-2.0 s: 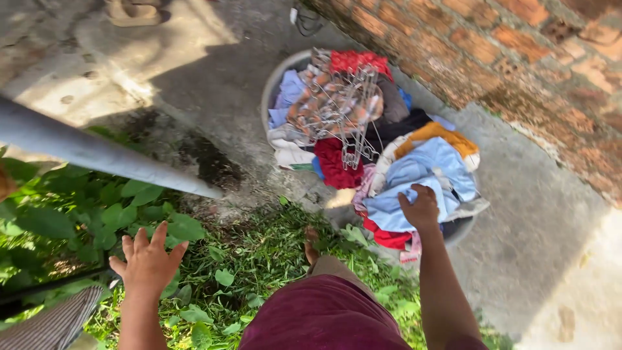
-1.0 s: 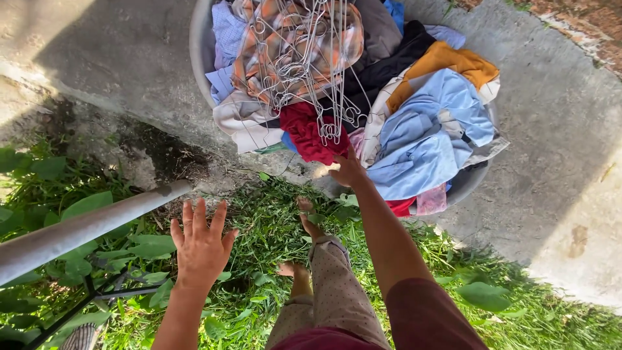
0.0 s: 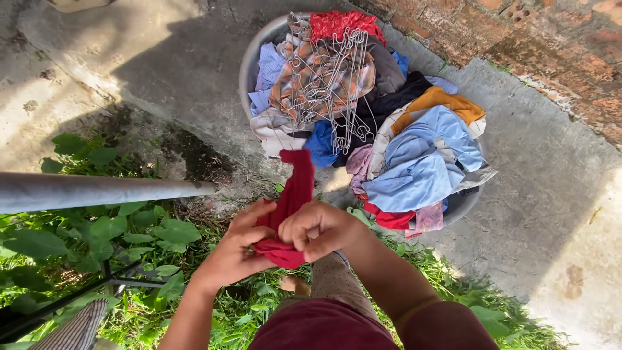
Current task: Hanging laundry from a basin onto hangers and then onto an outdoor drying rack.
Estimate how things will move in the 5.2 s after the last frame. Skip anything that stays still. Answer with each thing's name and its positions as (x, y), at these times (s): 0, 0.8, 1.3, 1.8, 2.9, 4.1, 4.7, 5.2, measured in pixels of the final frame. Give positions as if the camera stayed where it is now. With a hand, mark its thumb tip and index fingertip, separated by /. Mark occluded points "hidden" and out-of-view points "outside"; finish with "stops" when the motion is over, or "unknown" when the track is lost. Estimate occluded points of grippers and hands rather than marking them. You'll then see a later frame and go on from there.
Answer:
dark red T-shirt: (290, 209) (246, 290) (221, 292) (202, 278) (226, 268) (239, 274) (188, 284) (285, 243)
left hand: (274, 264)/(278, 235) (227, 264)/(226, 248) (133, 270)/(128, 258) (52, 286)/(55, 289) (155, 252)/(214, 212) (233, 245)/(226, 220) (111, 324)/(135, 253) (261, 257)/(235, 226)
right hand: (309, 261)/(307, 252) (267, 320)/(284, 293) (309, 334)/(344, 307) (327, 236)/(361, 236) (298, 236)/(275, 190) (252, 253)/(239, 233) (285, 177)/(282, 179) (253, 261)/(246, 254)

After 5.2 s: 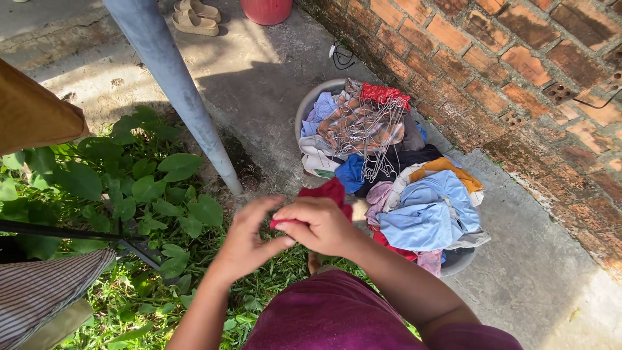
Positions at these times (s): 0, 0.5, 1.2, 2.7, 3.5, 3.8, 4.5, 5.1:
dark red T-shirt: (321, 197) (264, 229) (267, 195) (258, 191) (244, 190) (256, 190) (210, 191) (198, 190)
white wire hanger: hidden hidden hidden hidden hidden (377, 141) (298, 164) (256, 156)
left hand: (285, 232)/(274, 198) (186, 220)/(185, 202) (215, 203)/(214, 197) (219, 201)/(214, 199) (222, 202)/(216, 199) (227, 200)/(221, 197) (177, 176)/(175, 182) (182, 139)/(178, 149)
right hand: (282, 224)/(279, 216) (308, 198)/(309, 191) (322, 177)/(324, 175) (350, 165)/(358, 163) (361, 163)/(370, 156) (362, 157)/(369, 150) (376, 153)/(369, 150) (354, 130)/(344, 126)

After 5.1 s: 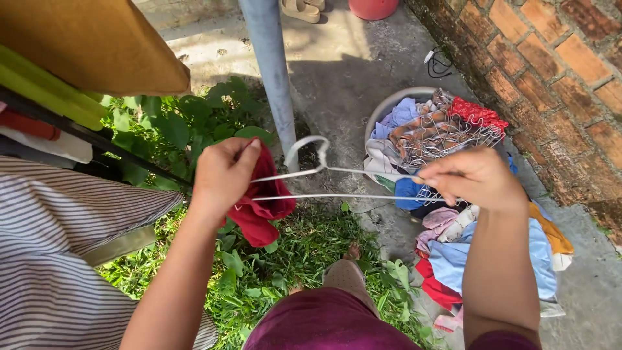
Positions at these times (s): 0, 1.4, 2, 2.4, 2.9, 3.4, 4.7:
dark red T-shirt: (260, 199) (257, 203) (241, 212) (221, 217) (183, 224) (242, 223) (257, 222)
white wire hanger: (323, 181) (291, 150) (269, 153) (233, 162) (177, 183) (237, 181) (252, 172)
left hand: (259, 149)/(252, 154) (265, 136)/(262, 127) (240, 152)/(243, 134) (205, 161)/(205, 140) (143, 187)/(145, 168) (212, 192)/(216, 181) (194, 190)/(186, 186)
right hand: (433, 180)/(424, 173) (416, 163)/(411, 153) (357, 167)/(355, 167) (279, 213)/(284, 190) (308, 210)/(315, 201) (303, 166)/(303, 149) (330, 161)/(312, 108)

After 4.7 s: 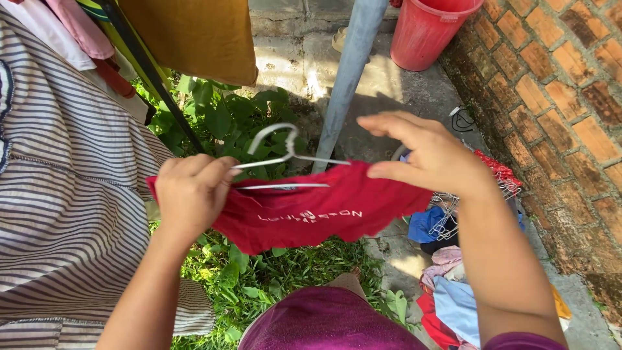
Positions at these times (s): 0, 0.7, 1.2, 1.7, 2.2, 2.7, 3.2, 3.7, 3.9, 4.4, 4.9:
dark red T-shirt: (292, 209) (281, 194) (294, 200) (304, 180) (325, 188) (300, 223) (228, 203) (120, 207) (127, 204) (134, 162) (134, 162)
white wire hanger: (292, 167) (282, 156) (305, 160) (340, 130) (299, 157) (263, 190) outside outside outside outside hidden
left hand: (237, 171)/(231, 167) (219, 160)/(215, 154) (265, 158)/(263, 148) (190, 164)/(175, 139) (259, 172)/(229, 136) (224, 182)/(221, 159) outside outside outside outside (262, 159)/(258, 147)
right hand: (372, 165)/(366, 117) (413, 168)/(411, 144) (320, 153)/(318, 150) (353, 126)/(352, 124) (317, 155)/(316, 151) (321, 213)/(317, 215) (40, 218)/(52, 217) outside outside (134, 163)/(131, 139) (355, 185)/(359, 179)

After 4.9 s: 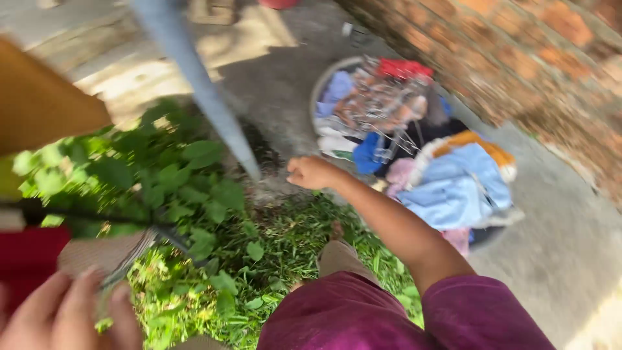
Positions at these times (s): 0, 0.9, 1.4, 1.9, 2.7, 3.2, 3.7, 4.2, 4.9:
light blue collared shirt: (457, 190) (457, 190) (462, 188) (469, 183) (481, 189) (354, 164) (332, 181) (317, 194) (279, 162)
left hand: (157, 246)/(142, 236) (291, 193)/(287, 176) (284, 200)/(278, 186) (292, 194)/(287, 181) (412, 136)/(425, 104) (430, 174)/(400, 70) (359, 125)/(342, 52) (310, 131)/(321, 102) (145, 153)/(66, 112)
right hand: (289, 181)/(290, 171) (399, 217)/(404, 214) (418, 209)/(417, 206) (520, 191)/(511, 199) outside (427, 110)/(425, 105) (379, 101)/(362, 81) (325, 153)/(321, 136) (402, 65)/(393, 52)

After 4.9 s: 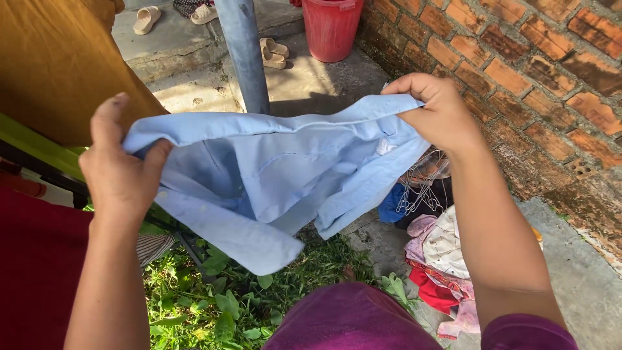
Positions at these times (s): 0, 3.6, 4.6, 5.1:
light blue collared shirt: (277, 175) (251, 202) (260, 184) (215, 208)
white wire hanger: hidden (420, 140) (290, 138) (290, 111)
left hand: (169, 146)/(121, 104) (151, 212)/(146, 208) (237, 132)/(233, 133) (224, 105)/(205, 81)
right hand: (391, 110)/(385, 98) (425, 164)/(431, 155) (391, 161)/(373, 150) (402, 137)/(409, 127)

